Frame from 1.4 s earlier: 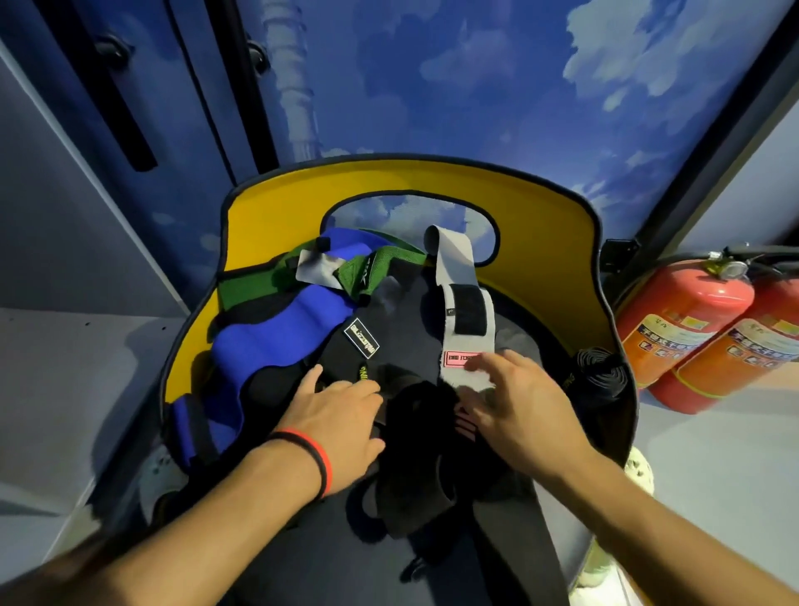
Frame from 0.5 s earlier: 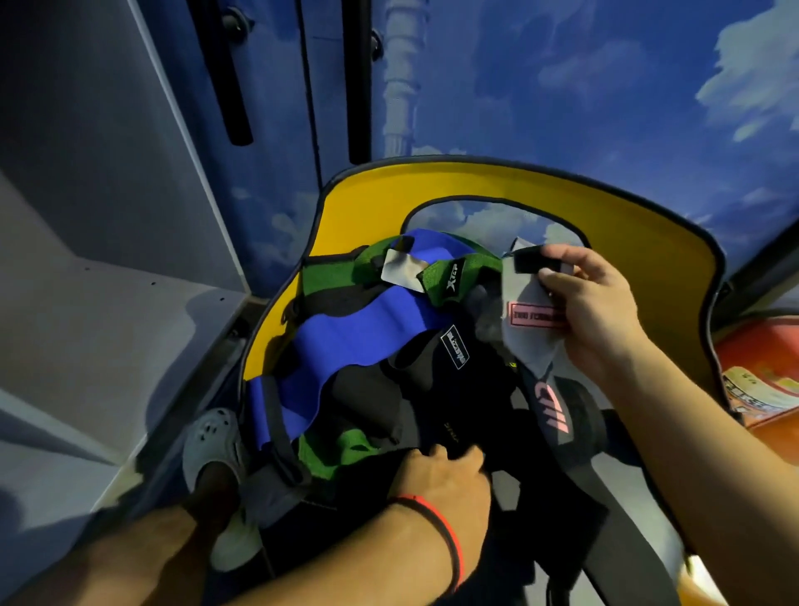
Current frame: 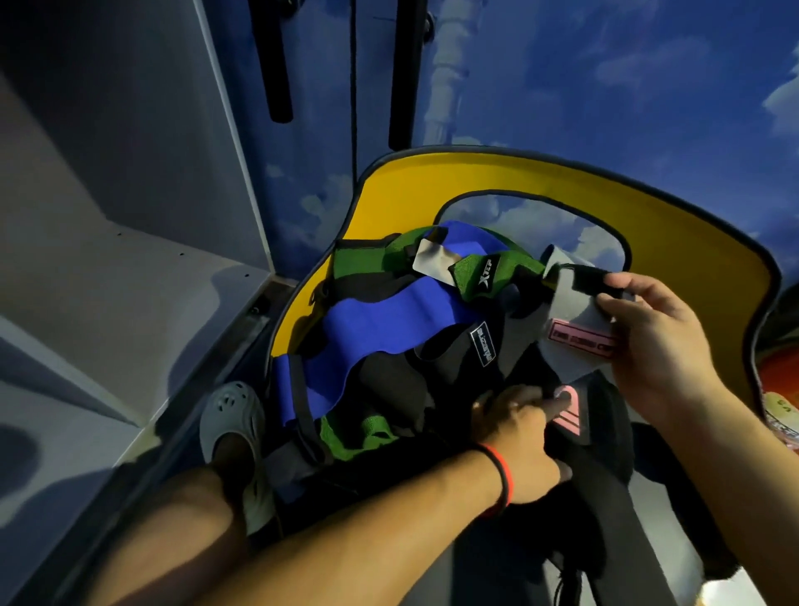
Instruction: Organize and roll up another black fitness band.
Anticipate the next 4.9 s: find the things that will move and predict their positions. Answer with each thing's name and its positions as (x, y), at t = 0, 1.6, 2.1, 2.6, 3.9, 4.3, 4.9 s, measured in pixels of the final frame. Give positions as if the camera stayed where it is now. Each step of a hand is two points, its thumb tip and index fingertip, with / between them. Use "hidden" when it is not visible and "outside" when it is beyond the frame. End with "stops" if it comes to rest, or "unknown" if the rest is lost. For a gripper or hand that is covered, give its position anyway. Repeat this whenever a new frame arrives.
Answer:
grey wrist wrap with pink label: (579, 319) (560, 215) (418, 294) stops
black XUEYING wrist wrap: (549, 512) (570, 467) (574, 472) (578, 477) outside (506, 593) (514, 597)
left hand: (568, 463)/(568, 396) (514, 430)/(527, 422) unknown
right hand: (604, 300)/(607, 279) (591, 164)/(591, 128) (330, 324)/(339, 298) (566, 386)/(558, 397) (581, 545)/(603, 442) (575, 551)/(590, 479) (526, 453)/(521, 461)

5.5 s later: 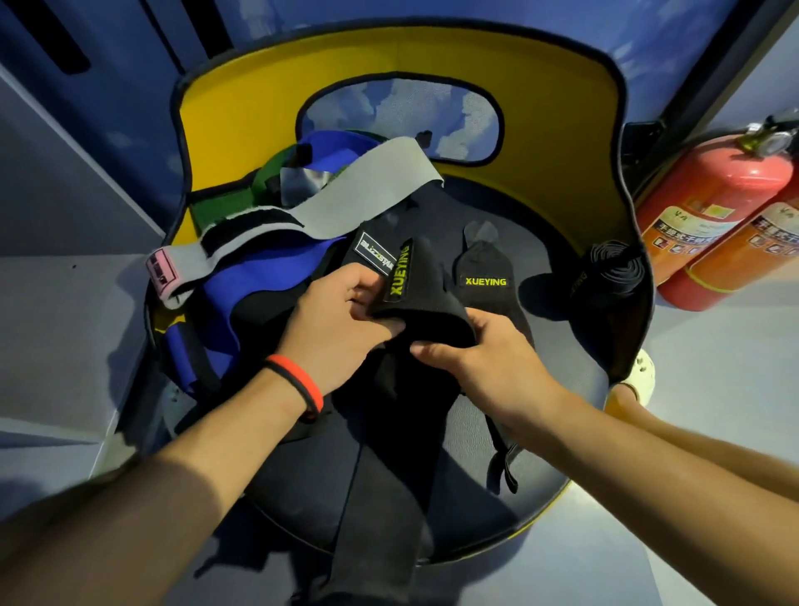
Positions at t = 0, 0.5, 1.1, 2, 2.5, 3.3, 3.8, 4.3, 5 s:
black XUEYING wrist wrap: (399, 419) (410, 413) (513, 392) (468, 392) (462, 383) (497, 369) (466, 375) (467, 360) (482, 351)
black XUEYING wrist wrap: (491, 300) (491, 300) (491, 300) (491, 300) (491, 300) (491, 300) (510, 350) (501, 335) (450, 336)
left hand: (401, 328)/(394, 294) (396, 319)/(385, 300) (367, 317)/(391, 305) (437, 270)/(429, 252) (426, 269)/(432, 261) (436, 289)/(441, 281) (447, 271)/(441, 262) (422, 240)/(426, 238) (427, 237)/(434, 228)
right hand: (415, 352)/(416, 335) (419, 355)/(431, 337) (508, 394)/(501, 376) (448, 313)/(434, 318) (482, 262)/(443, 294) (507, 232)/(509, 241) (493, 277)/(496, 264) (488, 253)/(485, 233) (490, 217)/(486, 231)

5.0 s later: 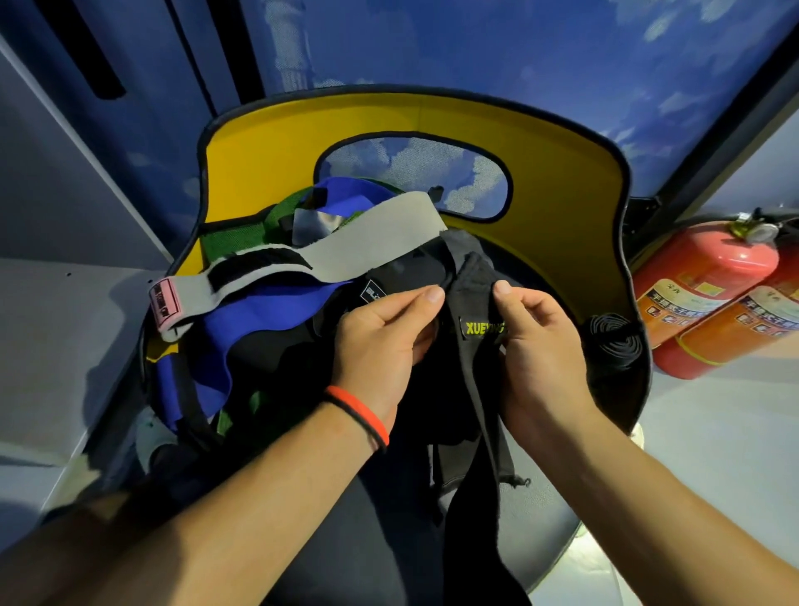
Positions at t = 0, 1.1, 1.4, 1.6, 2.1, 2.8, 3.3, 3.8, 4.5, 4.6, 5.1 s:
black XUEYING wrist wrap: (481, 419) (495, 430) (456, 383) (456, 384) (425, 348) (446, 321) (477, 344) (453, 377) (470, 414) (460, 420) (452, 420)
black XUEYING wrist wrap: (456, 412) (459, 417) (514, 484) (539, 496) (519, 501) (502, 439) (522, 422) (495, 444) (485, 485) (473, 482) (451, 439)
left hand: (436, 298)/(442, 288) (440, 299)/(448, 283) (431, 270)/(438, 285) (437, 267)/(437, 281) (404, 224)/(410, 228) (408, 185)/(420, 197) (475, 209)/(470, 235) (468, 251)/(444, 256) (457, 381)/(431, 365) (437, 377)/(429, 372) (431, 414)/(413, 370)
right hand: (498, 284)/(494, 298) (475, 296)/(471, 276) (482, 284)/(461, 274) (472, 281)/(457, 277) (439, 354)/(458, 344) (469, 344)/(467, 357) (522, 342)/(519, 337) (480, 355)/(488, 338) (508, 389)/(485, 425) (500, 408)/(474, 439) (476, 421)/(498, 385)

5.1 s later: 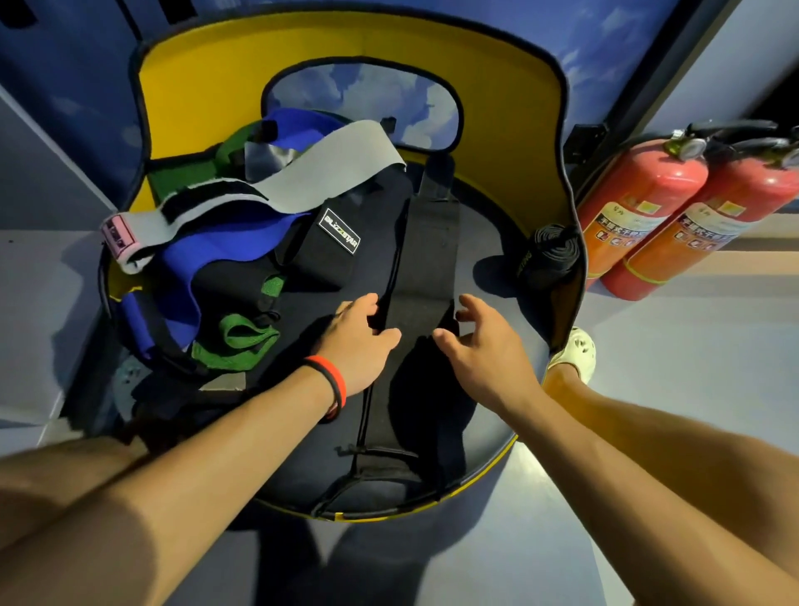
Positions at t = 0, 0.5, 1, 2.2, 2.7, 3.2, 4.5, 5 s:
black XUEYING wrist wrap: (415, 331) (414, 322) (421, 296) (418, 304) (419, 297) stops
black XUEYING wrist wrap: (412, 344) (412, 333) (419, 307) (418, 304) (419, 297) stops
left hand: (394, 327)/(376, 292) (404, 331)/(404, 291) (413, 324)/(412, 273) (381, 417)/(381, 406) (382, 408)/(393, 403) (379, 397)/(383, 396) (386, 370)/(382, 369) (390, 385)/(386, 384)
right hand: (435, 328)/(454, 298) (425, 344)/(437, 306) (434, 324)/(440, 287) (418, 424)/(421, 415) (427, 417)/(419, 412) (424, 400)/(421, 398) (428, 387)/(425, 380) (428, 395)/(441, 397)

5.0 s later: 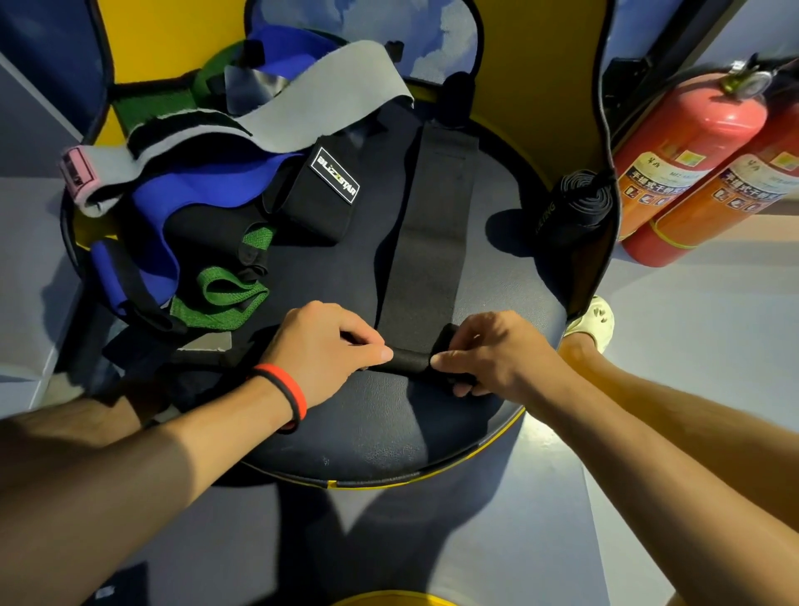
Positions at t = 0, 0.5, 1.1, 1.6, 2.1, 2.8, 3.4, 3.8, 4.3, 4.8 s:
left hand: (388, 349)/(384, 348) (388, 340)/(378, 344) (387, 325)/(383, 321) (391, 329)/(369, 351) (394, 323)/(376, 329) (411, 294)/(393, 280) (415, 290)/(391, 274) (409, 291)/(395, 288) (395, 317)/(414, 304) (408, 325)/(428, 309)
right hand: (430, 361)/(445, 363) (428, 374)/(434, 355) (432, 336)/(432, 327) (434, 338)/(443, 343) (425, 373)/(446, 350) (446, 368)/(445, 358) (448, 355)/(442, 355) (450, 329)/(442, 332) (441, 386)/(445, 367) (453, 369)/(440, 347)

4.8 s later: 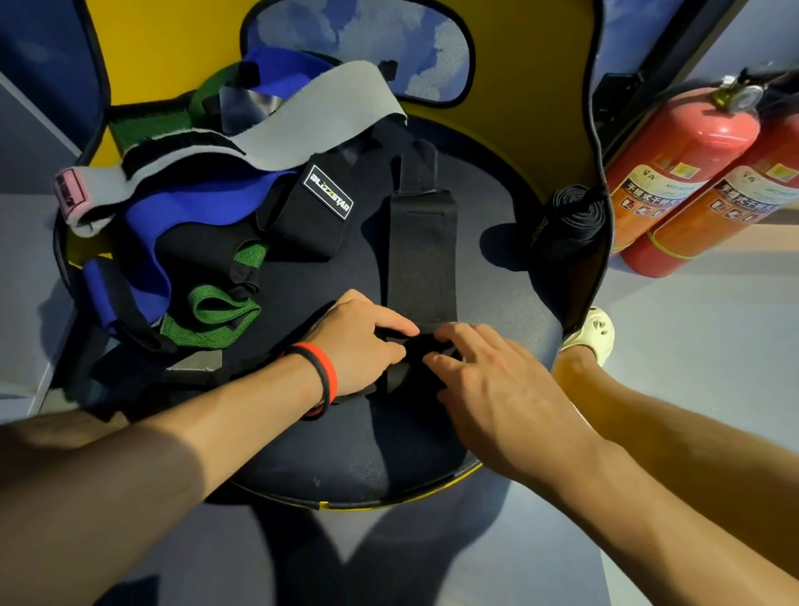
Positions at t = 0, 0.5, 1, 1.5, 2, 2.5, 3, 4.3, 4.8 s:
black XUEYING wrist wrap: (422, 275) (422, 277) (421, 274) (421, 272) (423, 270) (425, 304) (427, 295) (432, 298) (412, 313)
black XUEYING wrist wrap: (422, 275) (422, 277) (421, 274) (421, 272) (423, 270) (425, 304) (427, 295) (432, 298) (412, 313)
left hand: (401, 341)/(422, 325) (395, 328)/(411, 326) (416, 344)/(407, 326) (409, 307)/(383, 317) (408, 328)/(397, 300) (409, 344)/(396, 342) (406, 300)/(387, 316) (415, 306)/(394, 334) (388, 311)/(391, 295)
right hand: (447, 387)/(434, 364) (445, 366)/(423, 336) (428, 353)/(439, 343) (442, 350)/(440, 314) (445, 327)/(449, 306) (448, 339)/(458, 339) (438, 363)/(444, 322) (449, 365)/(439, 331) (441, 386)/(426, 338)

